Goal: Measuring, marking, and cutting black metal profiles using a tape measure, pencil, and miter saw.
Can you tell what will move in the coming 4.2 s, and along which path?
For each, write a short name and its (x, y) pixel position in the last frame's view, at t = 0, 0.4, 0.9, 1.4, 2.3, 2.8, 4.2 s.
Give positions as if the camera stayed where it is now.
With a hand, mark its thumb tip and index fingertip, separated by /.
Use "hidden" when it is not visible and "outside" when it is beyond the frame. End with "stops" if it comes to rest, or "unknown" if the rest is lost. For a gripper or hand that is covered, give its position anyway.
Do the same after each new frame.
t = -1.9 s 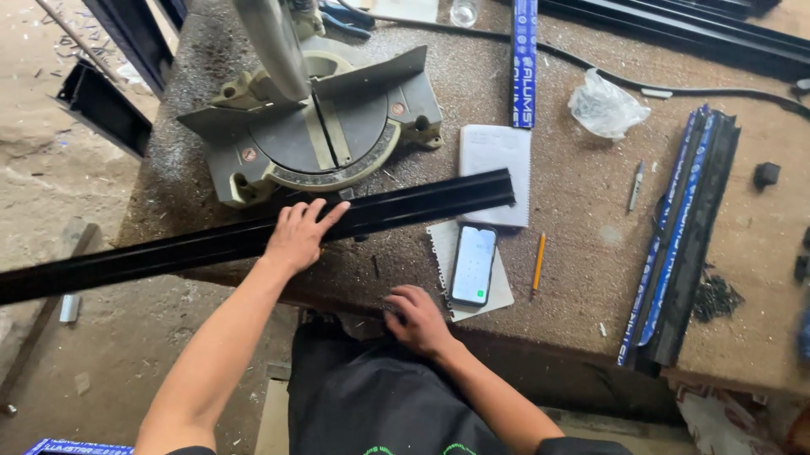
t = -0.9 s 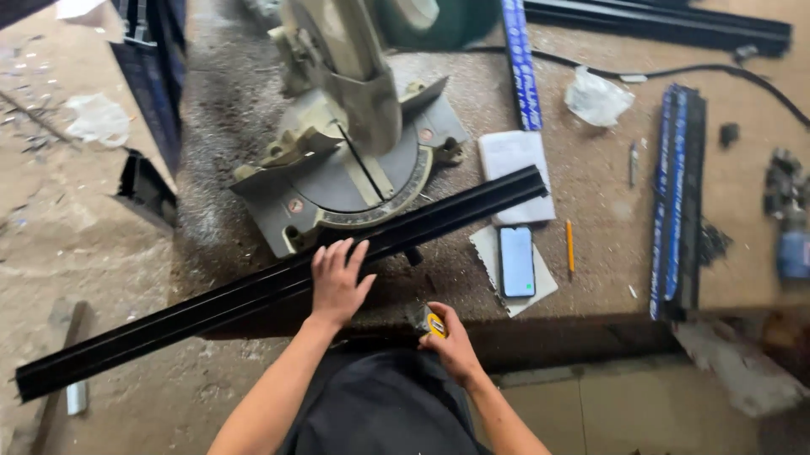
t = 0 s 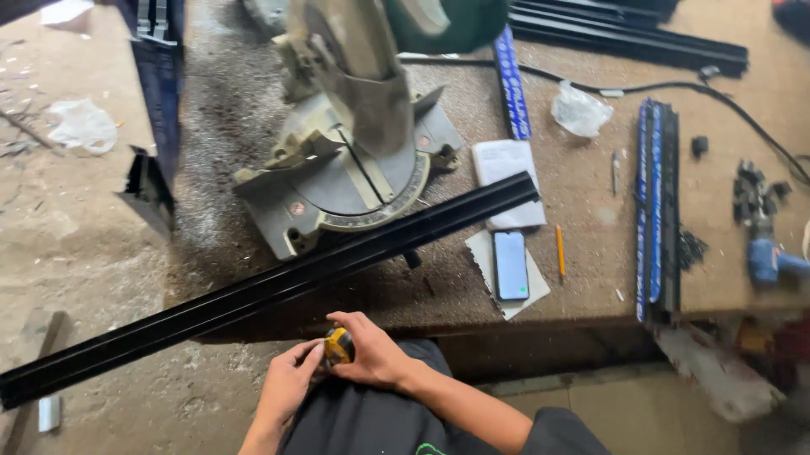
long black metal profile: (272, 287) (272, 287) (272, 287) (248, 299) (284, 281) (286, 279) (340, 266)
yellow tape measure: (338, 345) (330, 357) (414, 266) (370, 267) (371, 247) (475, 206) (559, 188)
left hand: (321, 349)/(328, 341) (327, 354)/(325, 350) (51, 398)/(56, 406) (99, 342)/(116, 352) (291, 303)/(270, 276) (320, 294)/(322, 250) (480, 222)/(499, 200)
right hand: (337, 366)/(329, 317) (312, 384)/(309, 349) (367, 283)/(386, 288) (343, 256)/(361, 256) (344, 250)/(367, 254) (444, 211)/(452, 197) (536, 190)/(534, 193)

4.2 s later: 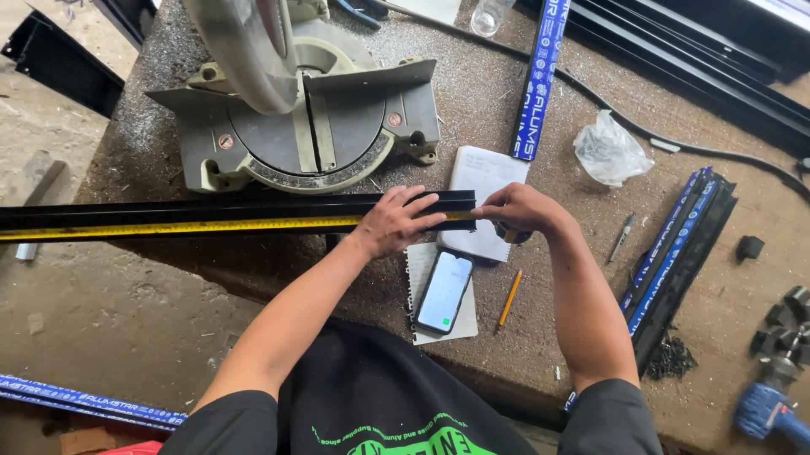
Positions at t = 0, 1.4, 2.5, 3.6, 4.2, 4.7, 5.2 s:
long black metal profile: (215, 217) (227, 223) (238, 218) (222, 222) (231, 223) (238, 223) (241, 221)
yellow tape measure: (511, 230) (636, 281) (556, 268) (550, 273) (549, 270) (551, 268) (551, 264)
small metal marking nail: hidden hidden hidden hidden (487, 219) (476, 210) (472, 210)
left hand: (420, 232)/(444, 216) (447, 210)/(441, 210) (445, 210)/(437, 211) (446, 201)/(438, 203) stops
right hand: (473, 221)/(477, 225) (613, 290)/(629, 267) (520, 304)/(524, 304) (362, 298)/(370, 294) (485, 216)/(493, 216) (474, 213)/(483, 218) (470, 215)/(478, 219)

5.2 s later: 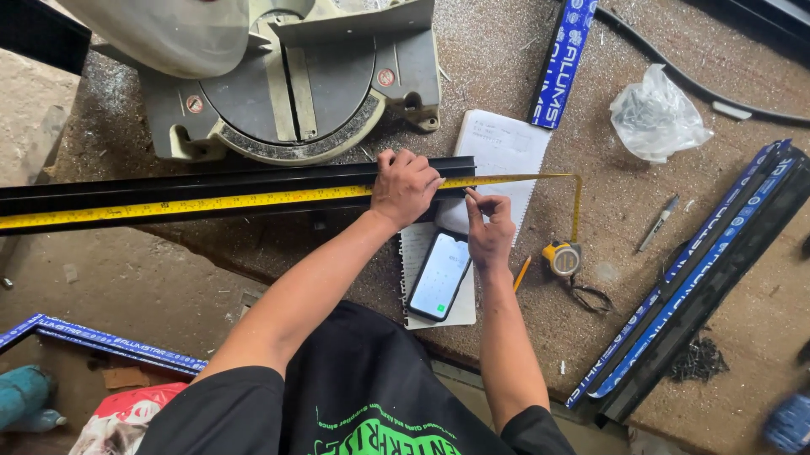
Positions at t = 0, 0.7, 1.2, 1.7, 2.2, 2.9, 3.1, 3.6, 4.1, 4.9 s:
long black metal profile: (221, 193) (230, 193) (230, 193) (230, 192) (227, 191) (227, 189) (228, 189) (239, 184) stops
yellow tape measure: (562, 258) (564, 256) (563, 255) (563, 255) (565, 253) (566, 250) (566, 249) (568, 246) stops
right hand: (469, 197)/(478, 202) (467, 194)/(476, 201) (467, 196)/(475, 202) (466, 195)/(474, 200) (469, 195)/(472, 204) (473, 199)/(477, 207) (484, 192)/(486, 183) (471, 193)/(468, 190) stops

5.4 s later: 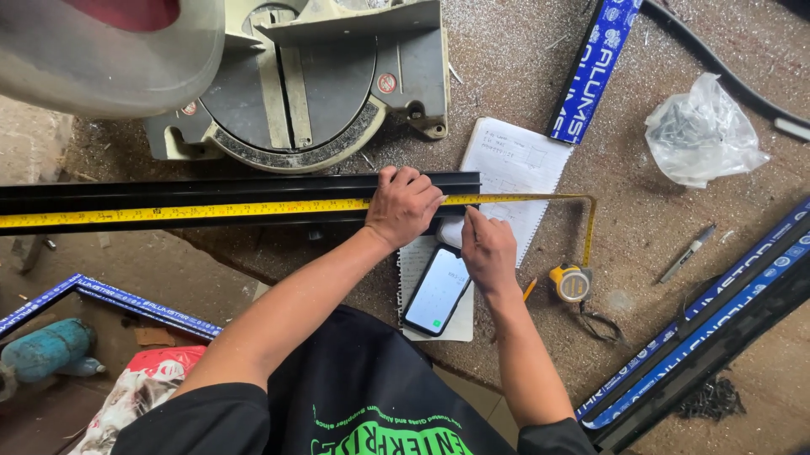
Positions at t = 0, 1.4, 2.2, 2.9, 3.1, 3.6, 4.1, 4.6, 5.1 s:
long black metal profile: (228, 201) (212, 204) (199, 204) (158, 212) (135, 219) (158, 214) (110, 223) (93, 229) (63, 222)
yellow tape measure: (571, 283) (577, 280) (572, 281) (628, 316) (654, 330) (682, 358) (704, 359) (514, 372) (391, 373)
small metal marking nail: (470, 210) (614, 216) stops
left hand: (442, 195)/(434, 199) (443, 197)/(434, 199) (445, 194)/(436, 192) (450, 217)/(437, 196) (439, 239)/(435, 196) (389, 215)/(405, 187) (302, 224)/(331, 216) (283, 251)/(302, 203) (218, 231)/(238, 184)
right hand: (467, 217)/(464, 214) (557, 263)/(607, 259) (541, 274)/(603, 268) (616, 298)/(646, 290) (628, 310)/(671, 303) (646, 360)/(674, 346) (670, 345)/(720, 354) (450, 392)/(508, 351) (353, 383)/(389, 364)

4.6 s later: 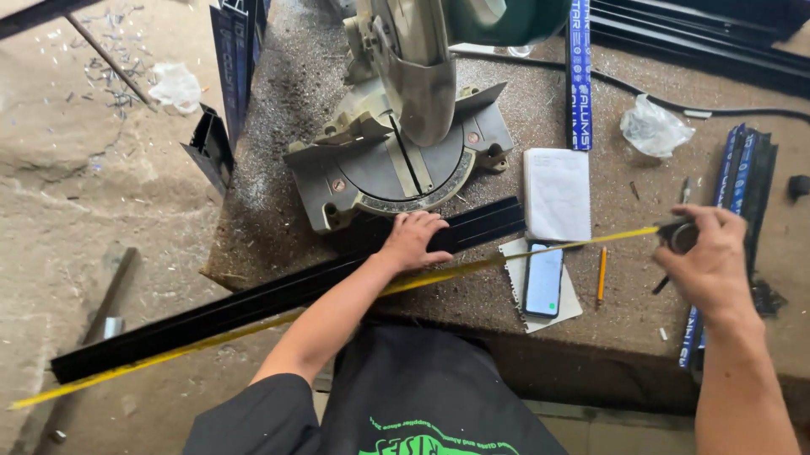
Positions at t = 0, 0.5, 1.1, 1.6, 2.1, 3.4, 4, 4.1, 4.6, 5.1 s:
long black metal profile: (294, 291) (284, 283) (202, 227) (183, 230) (185, 217) (216, 213) stops
yellow tape measure: (680, 236) (551, 344) (452, 286) stops
miter saw with green handle: (411, 95) (411, 95) (411, 95) (411, 95) (447, 65) (404, 120) (399, 119) (400, 118) (394, 114) (393, 113)
left hand: (453, 258)/(449, 226) (397, 262)/(421, 213) (349, 204)/(370, 161) (343, 185)/(356, 158) (355, 186)/(353, 157) (359, 183)/(344, 164) stops
right hand: (657, 254)/(678, 211) (535, 354)/(550, 333) (438, 291)/(451, 268) (451, 234)/(475, 220) (552, 28)/outside (445, 158)/(459, 124) (462, 133)/(444, 134) (462, 118)/(438, 135) (453, 118)/(440, 134) (455, 124)/(445, 132)

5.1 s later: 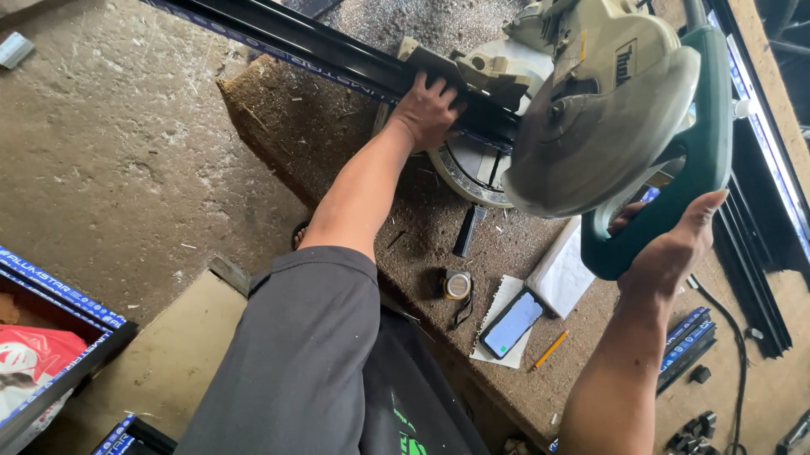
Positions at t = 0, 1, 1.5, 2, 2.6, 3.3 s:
long black metal profile: (297, 42) (294, 43) (298, 41) (350, 63) (369, 70) (310, 41)
miter saw with green handle: (591, 116) (587, 119) (592, 125) (612, 158) (629, 161) (637, 130)
right hand: (721, 197)/(663, 185) (713, 199)/(661, 182) (709, 203)/(651, 193) (698, 215)/(657, 218) (706, 233)/(652, 224) (788, 139)/(773, 145)

